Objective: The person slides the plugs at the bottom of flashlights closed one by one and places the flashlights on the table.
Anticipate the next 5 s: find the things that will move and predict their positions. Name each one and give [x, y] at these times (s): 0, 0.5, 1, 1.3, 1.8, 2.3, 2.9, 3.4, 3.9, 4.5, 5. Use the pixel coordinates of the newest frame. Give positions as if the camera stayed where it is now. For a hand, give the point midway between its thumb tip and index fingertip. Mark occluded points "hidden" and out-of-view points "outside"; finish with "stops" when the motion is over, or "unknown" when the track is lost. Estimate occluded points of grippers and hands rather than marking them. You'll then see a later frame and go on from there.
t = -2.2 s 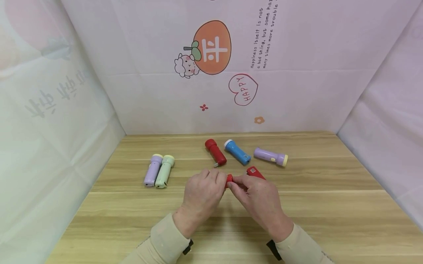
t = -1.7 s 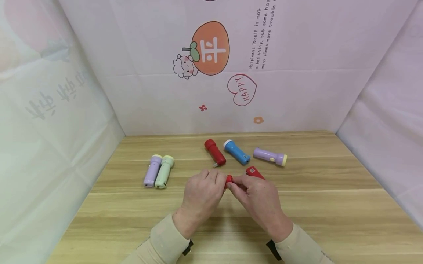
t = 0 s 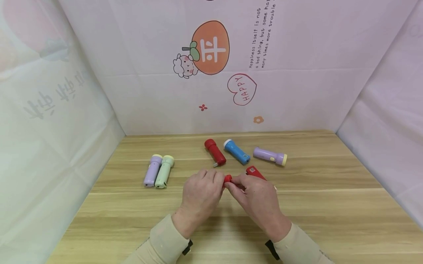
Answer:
red flashlight with white rim: [213, 183] [212, 184] [211, 184] [212, 184] [208, 182] [199, 179] [185, 174] [182, 172] stops
left hand: [226, 180] [225, 180] [228, 184] [229, 185] [222, 182] [211, 178] [195, 172] [188, 168] [188, 168] [185, 174] [185, 183]
right hand: [232, 185] [232, 185] [231, 187] [231, 187] [235, 181] [243, 178] [249, 178] stops

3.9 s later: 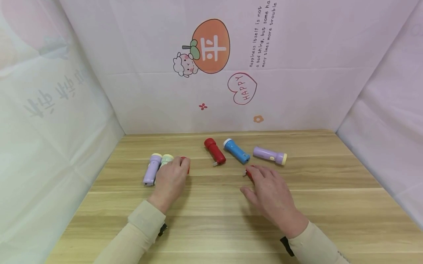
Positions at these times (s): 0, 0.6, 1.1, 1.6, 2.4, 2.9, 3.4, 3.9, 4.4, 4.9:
left hand: [188, 168] [185, 174] [185, 182] [183, 183] [181, 181] [179, 181] [179, 181] [177, 177] [177, 177] [182, 176]

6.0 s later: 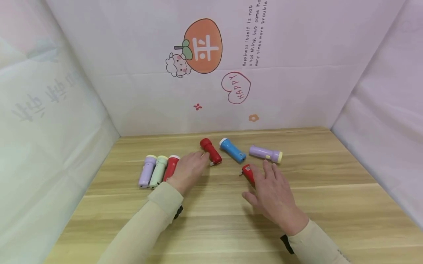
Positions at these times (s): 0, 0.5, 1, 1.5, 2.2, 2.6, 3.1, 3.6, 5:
all-red flashlight: [211, 151] [211, 151] [211, 151] [211, 152] [210, 152] [210, 154] [208, 156] [207, 159] [213, 165]
left hand: [209, 161] [215, 160] [217, 159] [217, 160] [217, 162] [216, 163] [216, 164] [215, 168] [222, 169]

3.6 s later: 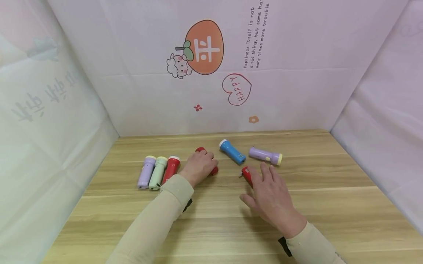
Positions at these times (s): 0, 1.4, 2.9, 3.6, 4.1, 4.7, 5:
all-red flashlight: [207, 161] [213, 166] [225, 175] stops
left hand: [215, 170] [222, 171] [234, 179] [237, 182] stops
right hand: [250, 182] [248, 182] [242, 186] [243, 187] stops

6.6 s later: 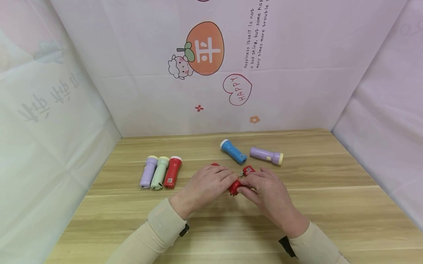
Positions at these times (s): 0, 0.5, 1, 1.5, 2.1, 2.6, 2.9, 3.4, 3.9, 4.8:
all-red flashlight: [225, 178] [224, 179] [224, 179] [223, 179] [222, 180] [221, 180] [220, 180] [219, 180] [218, 181] [211, 181]
left hand: [237, 183] [236, 183] [236, 184] [235, 184] [235, 185] [234, 184] [233, 184] [232, 185] [231, 185] [225, 183]

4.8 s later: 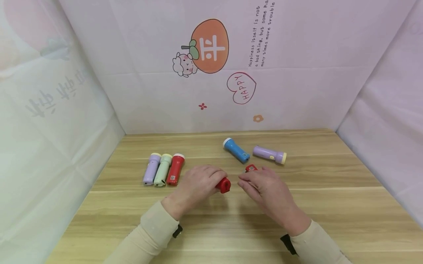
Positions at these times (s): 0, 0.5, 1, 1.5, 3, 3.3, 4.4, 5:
all-red flashlight: [214, 179] [208, 178] [204, 177] [200, 176] [196, 168] [193, 170] stops
left hand: [228, 182] [223, 181] [220, 179] [214, 177] [203, 175] [199, 177] [203, 178] [196, 179]
right hand: [243, 182] [244, 181] [244, 180] [245, 180] [253, 173] [254, 175] unknown

